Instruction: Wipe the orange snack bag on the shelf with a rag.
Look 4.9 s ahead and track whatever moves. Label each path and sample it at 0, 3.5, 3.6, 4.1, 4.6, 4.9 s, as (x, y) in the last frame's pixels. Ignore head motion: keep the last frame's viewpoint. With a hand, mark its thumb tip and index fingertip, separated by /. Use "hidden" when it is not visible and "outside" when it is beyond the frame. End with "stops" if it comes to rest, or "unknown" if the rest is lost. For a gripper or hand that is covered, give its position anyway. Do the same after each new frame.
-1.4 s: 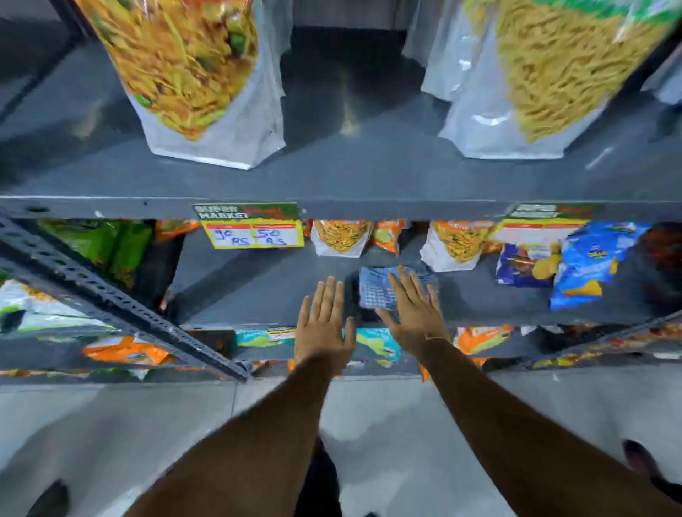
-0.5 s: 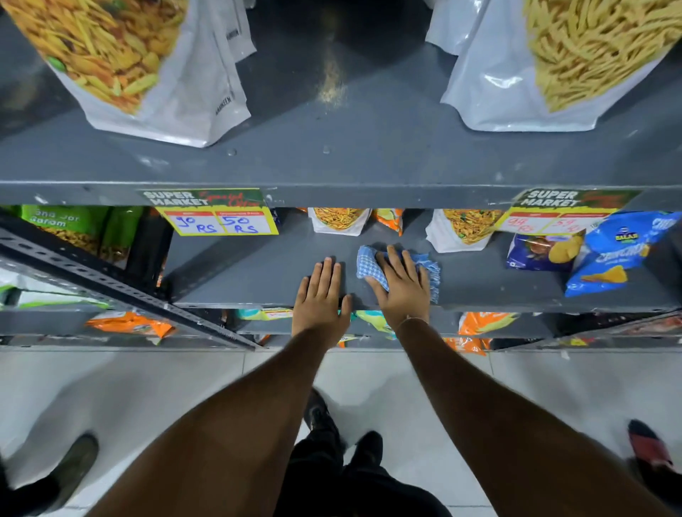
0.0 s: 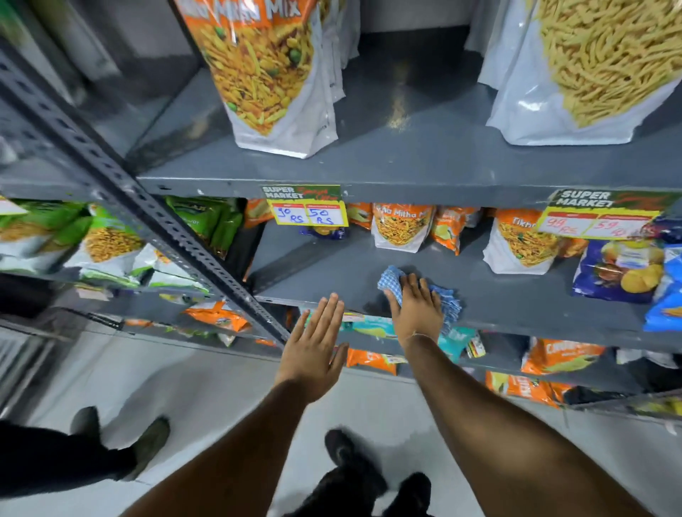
blue checkered rag: (413, 292) (211, 94) (198, 105) (160, 168) (175, 154) (171, 174)
left hand: (342, 342)/(337, 303) (117, 142)/(47, 62) (108, 141)/(40, 61) (88, 138)/(28, 61) (94, 137)/(39, 62) (91, 137)/(36, 67)
right hand: (391, 296)/(405, 285) (153, 118)/(168, 118) (130, 125)/(154, 133) (135, 184)/(128, 175) (149, 186)/(136, 179) (195, 193)/(174, 152)

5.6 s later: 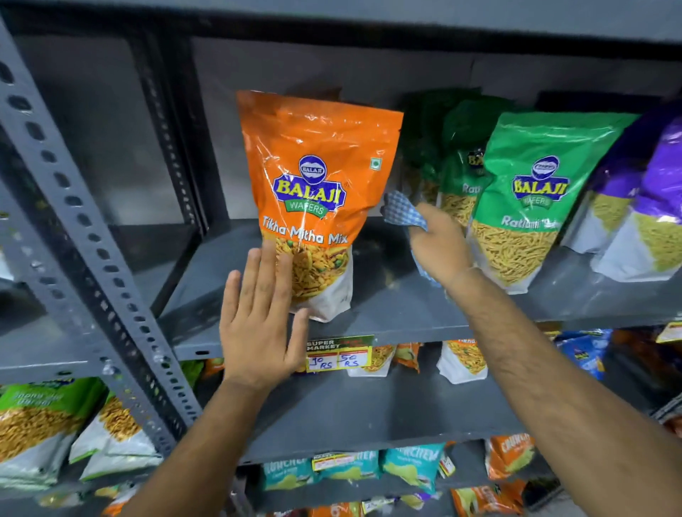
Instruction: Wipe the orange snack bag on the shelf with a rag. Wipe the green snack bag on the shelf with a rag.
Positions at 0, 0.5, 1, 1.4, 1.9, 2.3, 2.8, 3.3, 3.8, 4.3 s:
blue checkered rag: (406, 215) (401, 218) (397, 221) (380, 252) (385, 211) (404, 240) (424, 324) (397, 263) (422, 265) (420, 319)
left hand: (294, 303)/(270, 253) (274, 304)/(254, 257) (265, 303)/(249, 260) (262, 312)/(252, 289) (267, 310)/(255, 289) (266, 311)/(255, 290) (268, 311)/(255, 289) (267, 309)/(256, 288) (269, 309)/(256, 287) (255, 303)/(238, 267)
right hand: (416, 230)/(403, 222) (372, 203)/(368, 191) (344, 221)/(345, 219) (363, 260)/(357, 256) (377, 215)/(370, 211) (357, 247)/(351, 247) (433, 342)/(399, 315) (381, 273)/(364, 261) (437, 284)/(417, 264) (438, 338)/(420, 306)

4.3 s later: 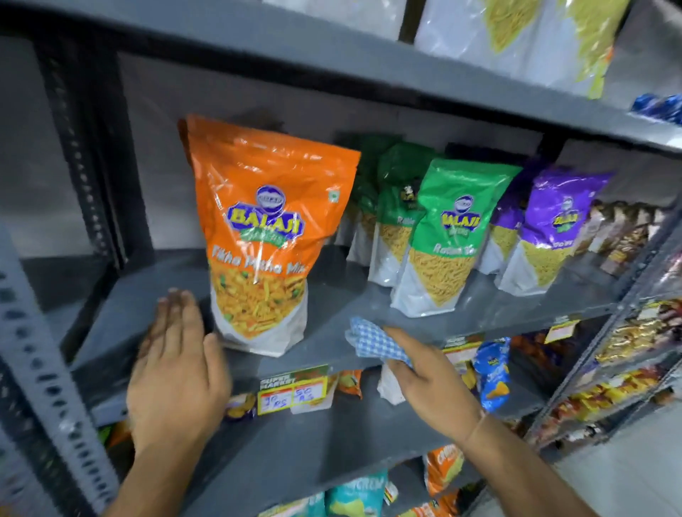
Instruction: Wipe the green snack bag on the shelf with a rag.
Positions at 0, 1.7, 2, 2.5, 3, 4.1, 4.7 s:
blue checkered rag: (377, 341) hidden (494, 299) (460, 274) (520, 319) (525, 330) (624, 252)
left hand: (205, 341)/(180, 302) (409, 320)/(380, 310) (410, 319)/(380, 311) (408, 319)/(381, 310) (408, 319)/(380, 309) (413, 314)/(383, 298) (527, 291)/(495, 276)
right hand: (395, 358)/(377, 328) (444, 264)/(434, 264) (494, 307)/(474, 293) (466, 285)/(449, 279) (540, 317)/(514, 297) (543, 336)/(517, 311) (627, 249)/(618, 234)

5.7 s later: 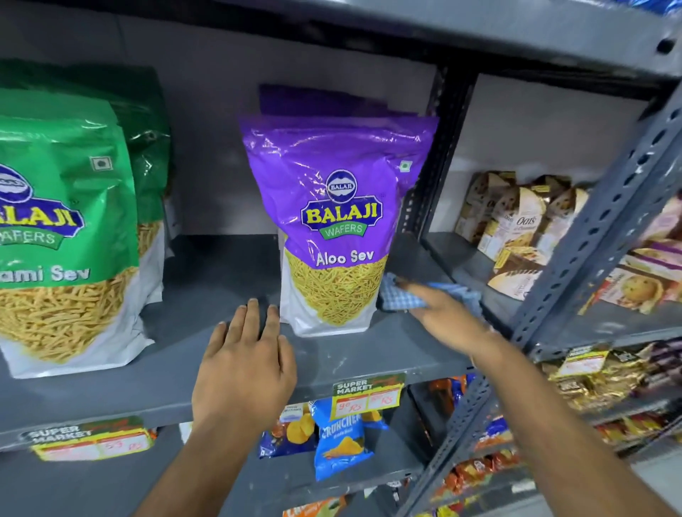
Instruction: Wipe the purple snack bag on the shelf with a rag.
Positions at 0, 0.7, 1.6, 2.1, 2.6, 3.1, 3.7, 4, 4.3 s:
blue checkered rag: (416, 295) (438, 254) (438, 275) (434, 335) (425, 379) (405, 360) (422, 355) (400, 356) (356, 444)
left hand: (278, 340)/(266, 314) (279, 342)/(266, 316) (280, 340)/(268, 310) (280, 340)/(267, 311) (281, 339)/(268, 308) (280, 340)/(266, 310) (281, 338)/(268, 305) (277, 339)/(266, 309) (232, 470)/(244, 407)
right hand: (409, 303)/(392, 289) (388, 260)/(374, 264) (460, 295)/(430, 271) (466, 343)/(436, 311) (448, 389)/(413, 355) (425, 382)/(392, 345) (416, 373)/(393, 331) (408, 370)/(384, 348) (328, 452)/(312, 413)

